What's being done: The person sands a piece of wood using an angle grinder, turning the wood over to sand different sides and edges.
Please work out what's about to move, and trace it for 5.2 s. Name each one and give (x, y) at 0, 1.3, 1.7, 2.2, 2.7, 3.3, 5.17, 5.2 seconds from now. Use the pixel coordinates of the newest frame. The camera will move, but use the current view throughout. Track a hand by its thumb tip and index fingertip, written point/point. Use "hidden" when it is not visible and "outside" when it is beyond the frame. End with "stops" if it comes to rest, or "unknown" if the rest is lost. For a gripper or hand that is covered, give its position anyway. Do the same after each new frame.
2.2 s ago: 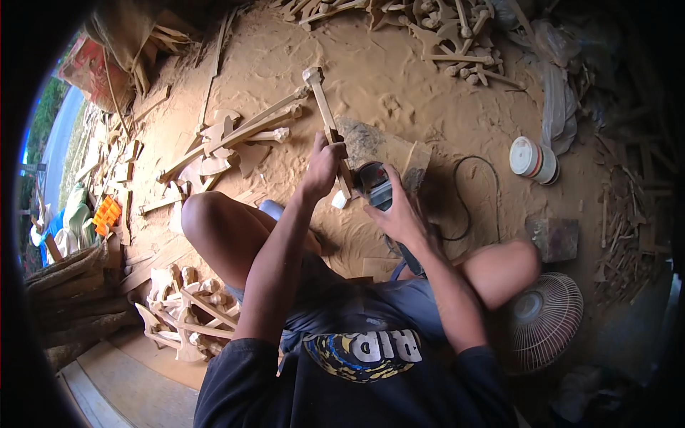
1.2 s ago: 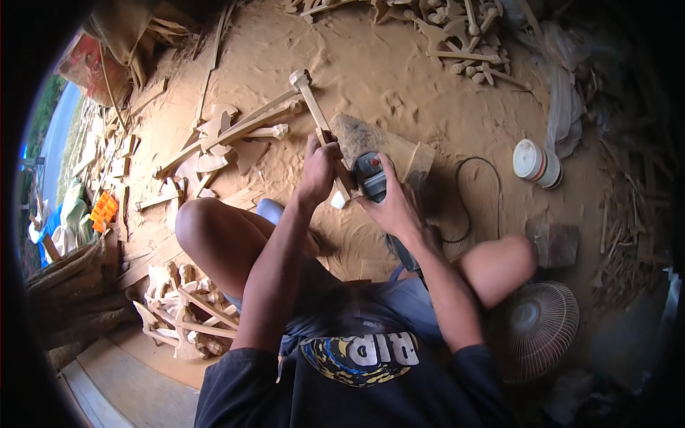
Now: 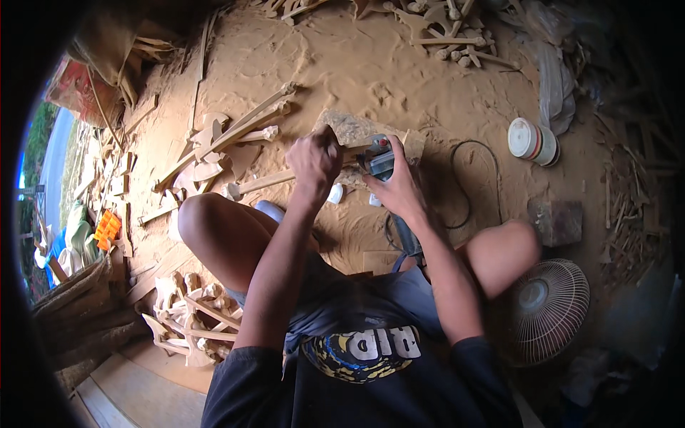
carved wooden toy axe: (305, 170) (304, 163) (303, 171) (305, 170) (329, 170) (345, 184) (334, 171) (331, 167)
angle grinder with sanding disc: (394, 194) (399, 186) (400, 187) (403, 189) (438, 175) (379, 186) (423, 182) (428, 180)
left hand: (329, 136)/(328, 142) (340, 137)/(337, 141) (333, 129)/(331, 134) (346, 116)/(333, 118) (354, 99)/(351, 101) (330, 144)/(327, 129) (319, 125)/(314, 117) (313, 118)/(307, 113)
right hand: (368, 178)/(391, 137) (373, 169)/(393, 127) (374, 171)/(396, 131) (379, 174)/(404, 133) (421, 154)/(452, 125) (361, 180)/(379, 137) (398, 169)/(425, 132) (408, 163)/(439, 128)

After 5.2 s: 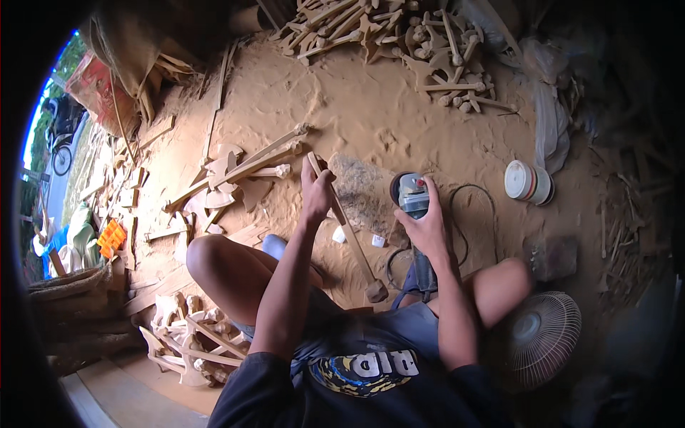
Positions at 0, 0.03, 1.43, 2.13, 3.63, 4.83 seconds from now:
carved wooden toy axe: (339, 214) (337, 210) (337, 185) (345, 184) (340, 206) (340, 210)
angle grinder with sanding disc: (418, 225) (424, 224) (347, 231) (371, 226) stops
left hand: (327, 171)/(323, 163) (322, 164)/(317, 159) (312, 158)/(306, 169) (309, 162)/(303, 174) (324, 169)/(318, 171) (329, 172)/(321, 175)
right hand: (397, 214)/(421, 179) (406, 208)/(434, 176) (322, 222)/(338, 184) (345, 215)/(370, 181) (350, 227)/(362, 187) (351, 224)/(363, 185)

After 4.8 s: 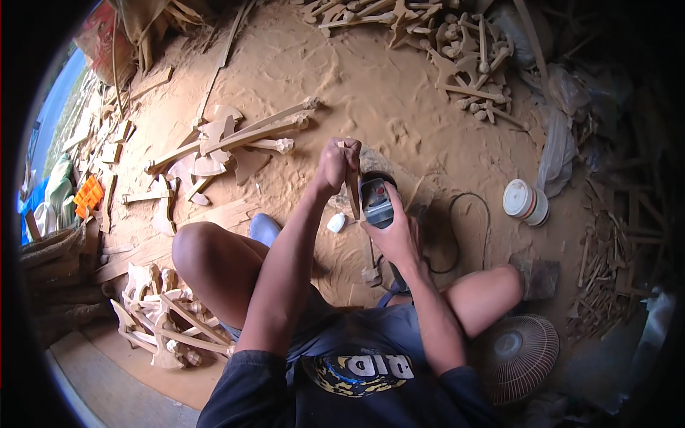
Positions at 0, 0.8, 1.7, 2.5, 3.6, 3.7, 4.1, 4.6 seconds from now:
carved wooden toy axe: (359, 205) (363, 202) (366, 169) (363, 168) (347, 168) (361, 175) (345, 170) (352, 173)
angle grinder with sanding disc: (386, 230) (403, 243) (372, 227) (365, 222) (377, 220) (395, 222) (389, 223) (461, 229)
left hand: (353, 162)/(344, 163) (349, 146)/(346, 154) (323, 130)/(334, 131) (321, 132)/(333, 137) (296, 133)/(303, 139) (311, 134)/(318, 140) (293, 125)/(303, 131) (332, 177)/(310, 186)
right hand: (367, 223)/(388, 183) (383, 236)/(402, 194) (349, 210)/(378, 174) (339, 210)/(362, 173) (363, 195)/(403, 172) (384, 195)/(423, 181) (383, 196)/(420, 180) (482, 204)/(493, 206)

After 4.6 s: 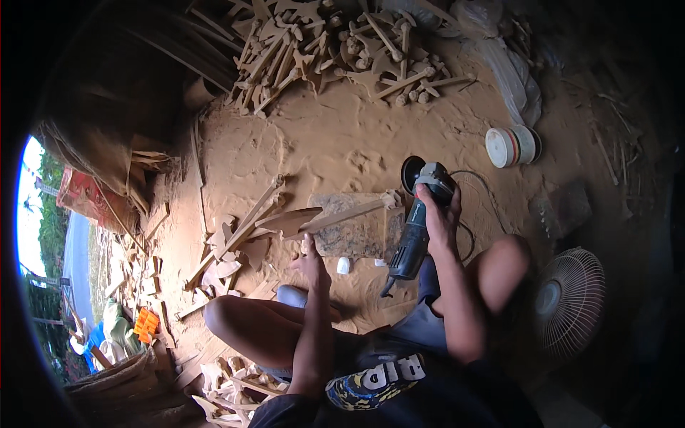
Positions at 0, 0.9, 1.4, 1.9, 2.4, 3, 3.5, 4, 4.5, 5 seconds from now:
carved wooden toy axe: (324, 221) (302, 207) (288, 206) (343, 254) (365, 275) (342, 236) (340, 241) (343, 239) stops
angle grinder with sanding disc: (421, 219) (452, 217) (452, 218) (459, 216) (444, 230) (359, 291) (352, 298) stops
left hand: (307, 234)/(300, 248) (290, 179)/(294, 184) (278, 180)/(286, 179) (347, 235)/(355, 240) (335, 305)/(332, 305) (277, 273)/(292, 277) (277, 278)/(296, 287) (281, 276)/(298, 278) stops
right hand: (421, 187)/(445, 178) (462, 182)/(459, 182) (469, 180)/(457, 185) (467, 186)/(459, 191) (440, 204)/(454, 185) (339, 301)/(353, 244) (331, 311)/(340, 254) (332, 312)/(342, 256) (333, 312)/(344, 256) (338, 308)/(349, 253)

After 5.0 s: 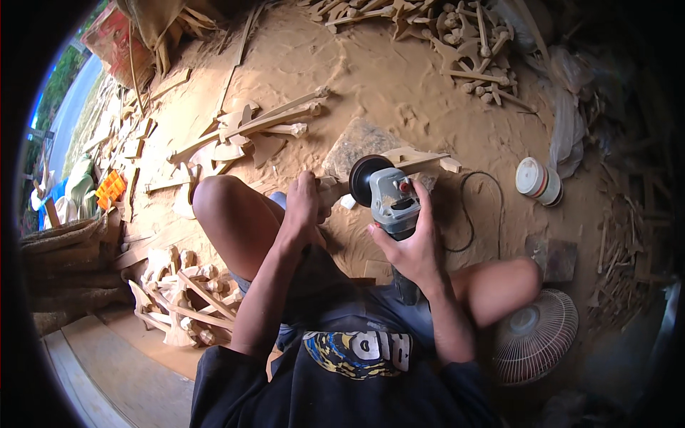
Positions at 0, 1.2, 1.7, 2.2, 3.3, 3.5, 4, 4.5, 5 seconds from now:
carved wooden toy axe: (398, 168) (377, 154) (405, 155) stops
angle grinder with sanding disc: (399, 227) (515, 220) (505, 225) (462, 214) (433, 217) (447, 218) (442, 214) (448, 214) (442, 215)
left hand: (311, 174)/(322, 186) (369, 177)/(362, 172) (402, 154)/(396, 166) (393, 171)/(395, 164) (394, 171)/(396, 160) (393, 169)/(395, 157) stops
right hand: (373, 230)/(411, 180) (537, 207)/(529, 189) (524, 208)/(517, 198) (445, 206)/(480, 193) (427, 217)/(451, 196) (436, 217)/(461, 200) (434, 216)/(458, 200) (440, 214)/(464, 198) (436, 216)/(456, 198)

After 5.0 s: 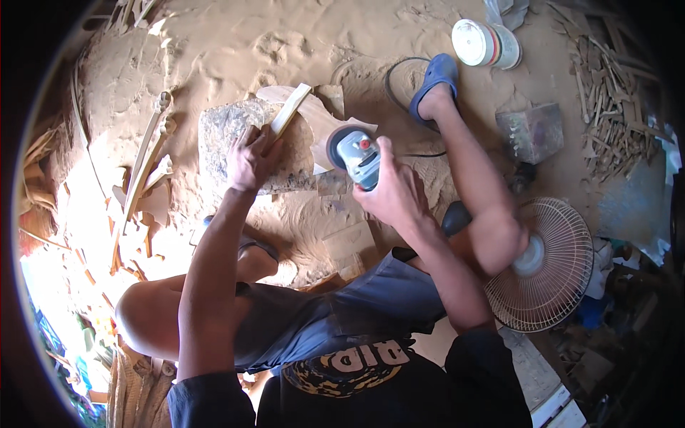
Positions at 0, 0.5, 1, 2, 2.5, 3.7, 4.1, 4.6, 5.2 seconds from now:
carved wooden toy axe: (287, 111) (289, 112) (294, 112) (304, 122) (303, 123) (302, 118) (302, 118) (305, 115) (306, 113)
angle grinder with sanding disc: (372, 177) (374, 177) (402, 196) (376, 216) (383, 213) (405, 195) (404, 193) (406, 193) (416, 179)
left hand: (279, 143)/(270, 129) (280, 142)/(272, 127) (288, 142)/(282, 137) (299, 148)/(292, 129) (297, 148)/(290, 131) (294, 147)/(287, 133) stops
right hand: (364, 183)/(383, 141) (369, 182)/(393, 138) (379, 197)/(422, 163) (358, 221)/(390, 185) (365, 216)/(399, 183) (385, 197)/(421, 168) (387, 196)/(419, 164) (389, 195)/(419, 161) (399, 179)/(429, 145)

